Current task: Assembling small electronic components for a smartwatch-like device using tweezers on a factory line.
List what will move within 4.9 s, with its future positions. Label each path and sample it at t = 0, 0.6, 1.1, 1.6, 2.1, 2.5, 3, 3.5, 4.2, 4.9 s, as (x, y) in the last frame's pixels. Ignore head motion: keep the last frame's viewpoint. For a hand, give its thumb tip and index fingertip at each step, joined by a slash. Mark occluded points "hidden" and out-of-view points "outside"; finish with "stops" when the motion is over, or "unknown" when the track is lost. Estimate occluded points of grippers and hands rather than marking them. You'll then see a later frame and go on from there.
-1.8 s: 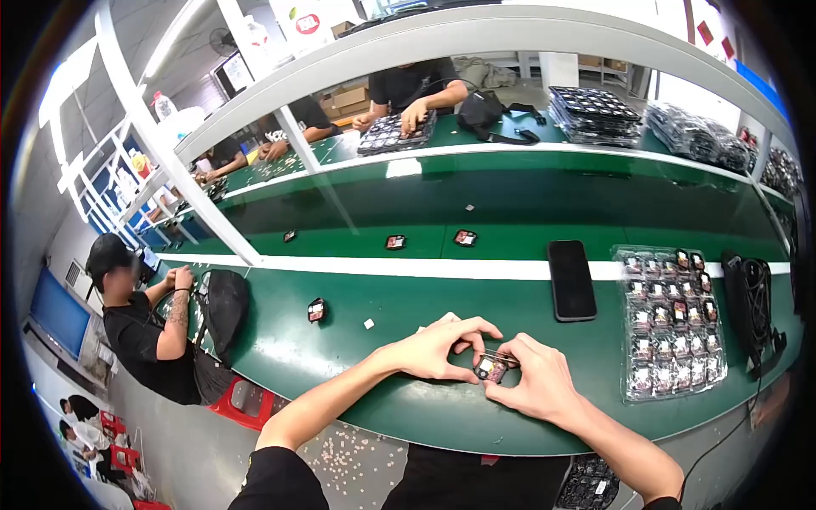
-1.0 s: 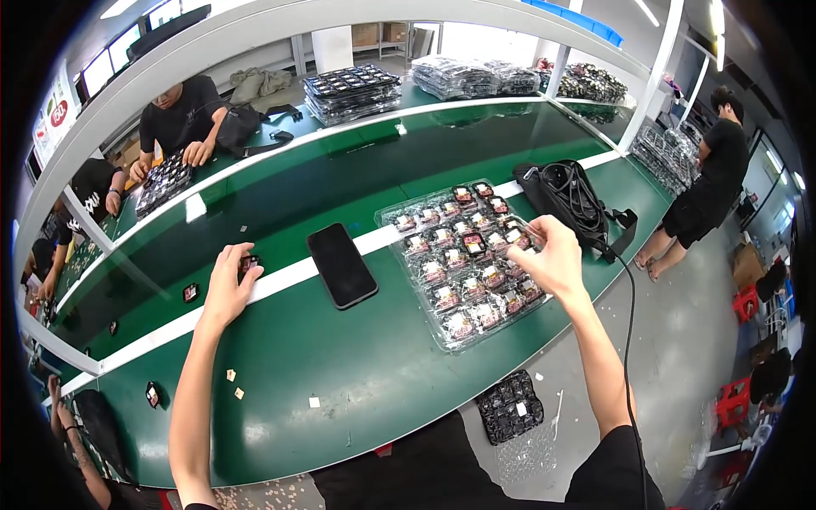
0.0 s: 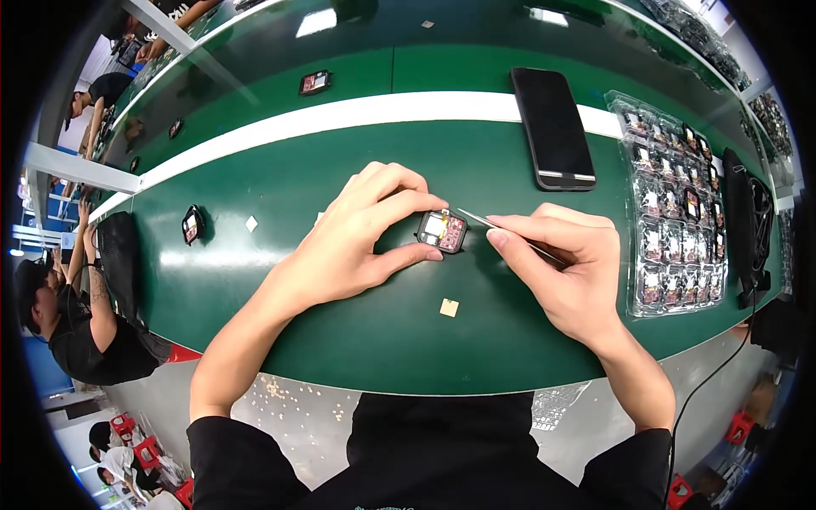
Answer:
metal tweezers: (507, 235) (496, 253) (489, 248) (492, 253) (490, 257) (491, 259) (491, 237) (483, 247) (709, 175) (524, 220)
black smartwatch case with red circuit board: (441, 231) (442, 249) (444, 242) (436, 248) (436, 251) (436, 250) (435, 252) (489, 257) (709, 176) (697, 170)
black smartwatch case with red circuit board: (315, 82) (315, 82) (315, 82) (315, 82) (315, 82) (315, 82) (315, 82) (315, 82) (432, 149) (450, 240)
left hand: (421, 258)/(441, 204) (426, 278)/(443, 224) (427, 276)/(441, 218) (419, 286)/(436, 225) (423, 285)/(437, 234) (423, 283)/(437, 235) (410, 281)/(437, 220) (399, 210)/(419, 174) (444, 156)/(464, 108) (436, 276)/(447, 213)
right hand: (496, 240)/(491, 224) (490, 253)/(480, 240) (495, 254)/(489, 234) (486, 255)/(478, 239) (483, 257)/(474, 242) (486, 258)/(476, 242) (488, 246)/(486, 227) (467, 278)/(493, 231) (686, 168)/(698, 170) (515, 227)/(507, 206)

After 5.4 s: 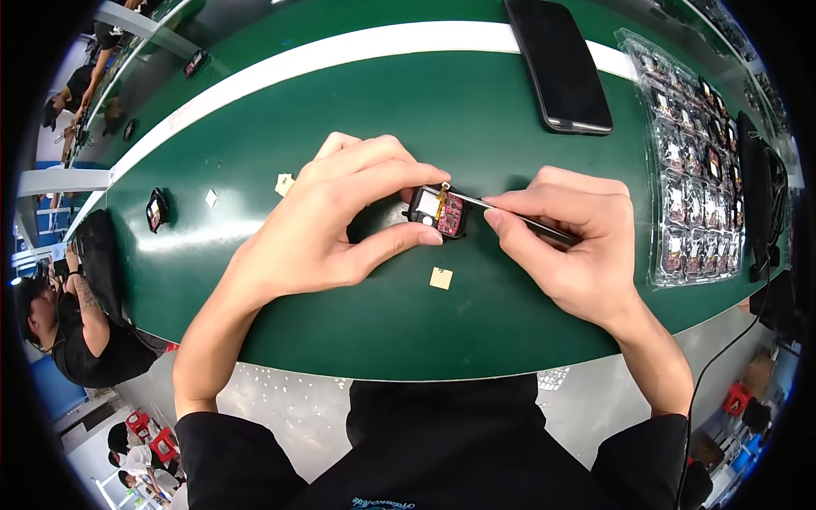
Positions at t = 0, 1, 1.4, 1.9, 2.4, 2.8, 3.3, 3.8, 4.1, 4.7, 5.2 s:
metal tweezers: (510, 217) (498, 214) (500, 213) (500, 214) (498, 219) (499, 221) (507, 210) (478, 210) (558, 214) (728, 178) (738, 174)
black smartwatch case with red circuit board: (439, 212) (437, 206) (430, 213) (429, 214) (426, 217) (428, 220) (430, 220) (439, 216) (541, 237) (725, 176) (736, 181)
black smartwatch case with red circuit board: (195, 62) (195, 62) (195, 62) (195, 62) (195, 62) (195, 62) (195, 62) (195, 62) (195, 62) (346, 10) (461, 179)
left hand: (417, 243)/(441, 180) (415, 240)/(433, 177) (398, 248)/(424, 181) (399, 249)/(425, 183) (403, 254)/(423, 184) (407, 251)/(425, 194) (408, 253)/(432, 186) (420, 258)/(447, 168) (352, 99)/(355, 52) (348, 36)/(356, 9) (449, 198)/(447, 154)
right hand: (501, 216)/(495, 205) (494, 213)/(481, 186) (491, 218)/(482, 198) (489, 219)/(479, 200) (491, 222)/(478, 203) (489, 223)/(476, 204) (501, 218)/(489, 197) (454, 245)/(463, 192) (525, 252)/(552, 201) (712, 178)/(726, 179) (724, 166)/(723, 154)

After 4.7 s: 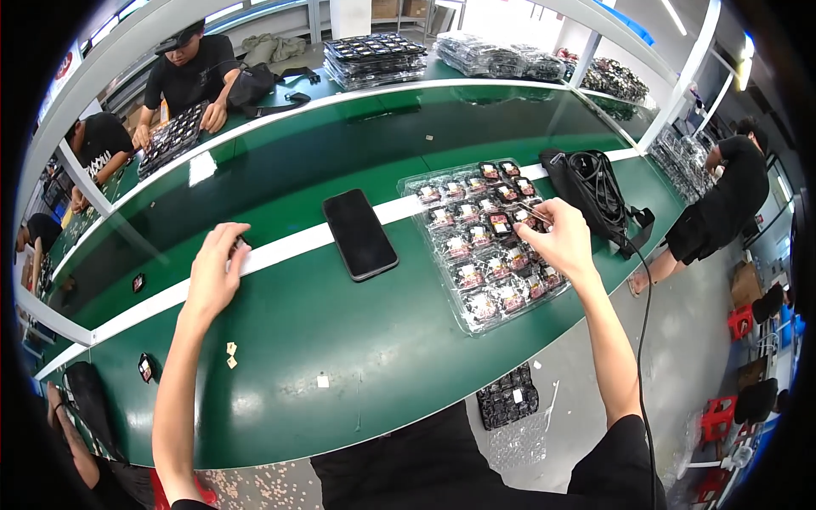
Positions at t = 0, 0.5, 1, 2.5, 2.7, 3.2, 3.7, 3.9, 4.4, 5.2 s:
metal tweezers: (535, 214) (506, 216) (339, 321) (339, 339) stops
black smartwatch case with red circuit board: (237, 247) (298, 324) (295, 347) (295, 346) (295, 346) (291, 350) stops
left hand: (244, 251)/(245, 232) (320, 340)/(310, 315) (302, 371)/(295, 330) (299, 373)/(294, 331) (300, 372)/(294, 333) (296, 377)/(293, 335) (299, 376)/(297, 338) stops
right hand: (519, 227)/(538, 215) (487, 223)/(490, 213) (338, 323)/(327, 315) (339, 340)/(325, 329) (336, 339)/(319, 330) (333, 344)/(324, 336) (334, 345)/(324, 336) (333, 345)/(324, 336) (335, 345)/(326, 339) (337, 346)/(326, 342)

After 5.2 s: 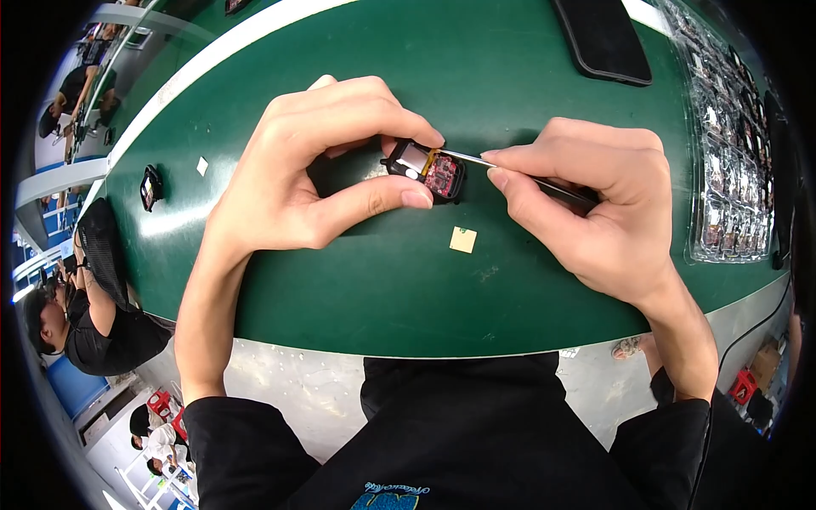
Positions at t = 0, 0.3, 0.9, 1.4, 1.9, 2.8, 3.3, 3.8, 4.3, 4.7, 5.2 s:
metal tweezers: (515, 175) (508, 178) (513, 179) (512, 184) (502, 144) (715, 218) (757, 248) (763, 248) (532, 123) (509, 161) (503, 162)
black smartwatch case with red circuit board: (426, 171) (423, 171) (423, 172) (426, 173) (425, 167) (696, 187) (750, 226) (774, 200) (774, 200) hidden hidden
black smartwatch case with red circuit board: (237, 3) (237, 3) (237, 3) (237, 3) (237, 3) outside outside (413, 77) (387, 123) (384, 145) (393, 137)
left hand: (412, 214)/(426, 141) (411, 214)/(424, 140) (408, 216)/(424, 139) (409, 219)/(426, 139) (414, 212)/(433, 133) outside outside (439, 124)/(448, 91) (397, 168)/(405, 93) (406, 210)/(418, 133) (401, 212)/(413, 126)
right hand: (511, 175)/(495, 160) (507, 180)/(492, 168) (511, 179)/(505, 174) (511, 184)/(500, 172) (481, 183)/(487, 133) (682, 225)/(718, 179) (749, 234)/(758, 234) (753, 223)/(766, 206) (508, 127)/(494, 87) (502, 161)/(488, 144) (496, 161)/(480, 144)

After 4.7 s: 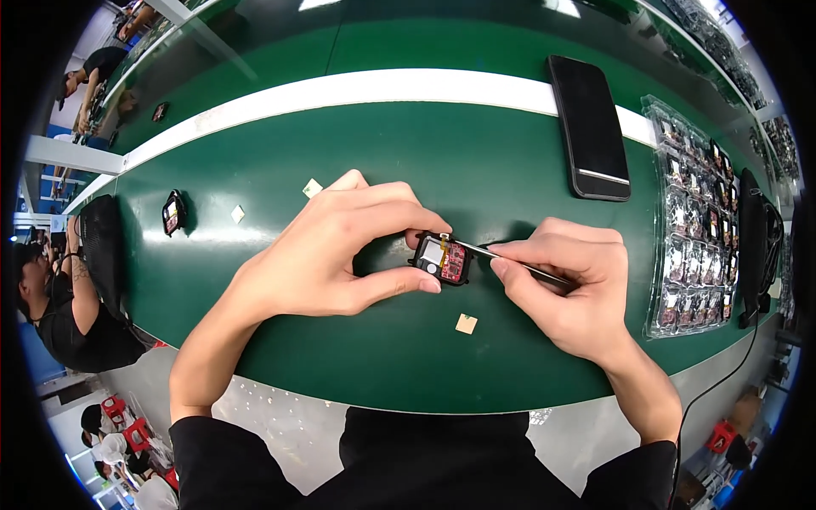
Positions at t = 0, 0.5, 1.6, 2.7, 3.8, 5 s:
metal tweezers: (510, 263) (505, 263) (502, 266) (501, 266) (496, 274) (512, 249)
left hand: (424, 291)/(443, 231) (420, 293)/(440, 225) (406, 295)/(431, 232) (411, 294)/(436, 237) (408, 294)/(433, 240) (411, 288)/(442, 230)
right hand: (504, 261)/(497, 248) (500, 261)/(490, 248) (492, 266)/(484, 250) (493, 267)/(483, 253) (492, 269)/(480, 256) (504, 251)/(500, 235)

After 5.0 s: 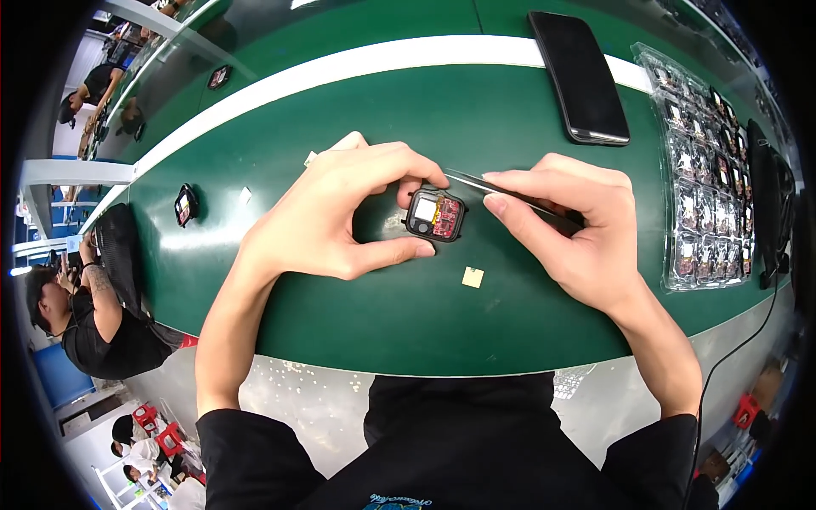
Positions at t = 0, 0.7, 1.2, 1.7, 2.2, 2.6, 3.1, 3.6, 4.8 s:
metal tweezers: (510, 198) (483, 216) (704, 164) (742, 221) (721, 197) (543, 176) (522, 226) (507, 222) (508, 218)
black smartwatch case with red circuit board: (435, 214) (450, 215) (685, 163) (729, 213) (742, 223) (742, 223) hidden hidden hidden
black smartwatch case with red circuit board: (219, 76) (219, 76) (232, 65) (240, 57) (463, 210) (447, 216) (439, 217) (443, 220) (437, 217)
left hand: (415, 249)/(438, 186) (408, 240)/(453, 169) (280, 52)/(260, 30) (257, 53)/(243, 42) (438, 216)/(472, 151) (437, 245)/(447, 161) (428, 256)/(447, 191) (433, 262)/(447, 190) (422, 259)/(437, 188)
right hand: (502, 200)/(496, 184) (456, 245)/(472, 195) (678, 186)/(703, 164) (729, 215)/(744, 223) (709, 189)/(704, 178) (534, 182)/(519, 151) (509, 223)/(502, 214) (503, 221)/(497, 211) (499, 219)/(491, 204)

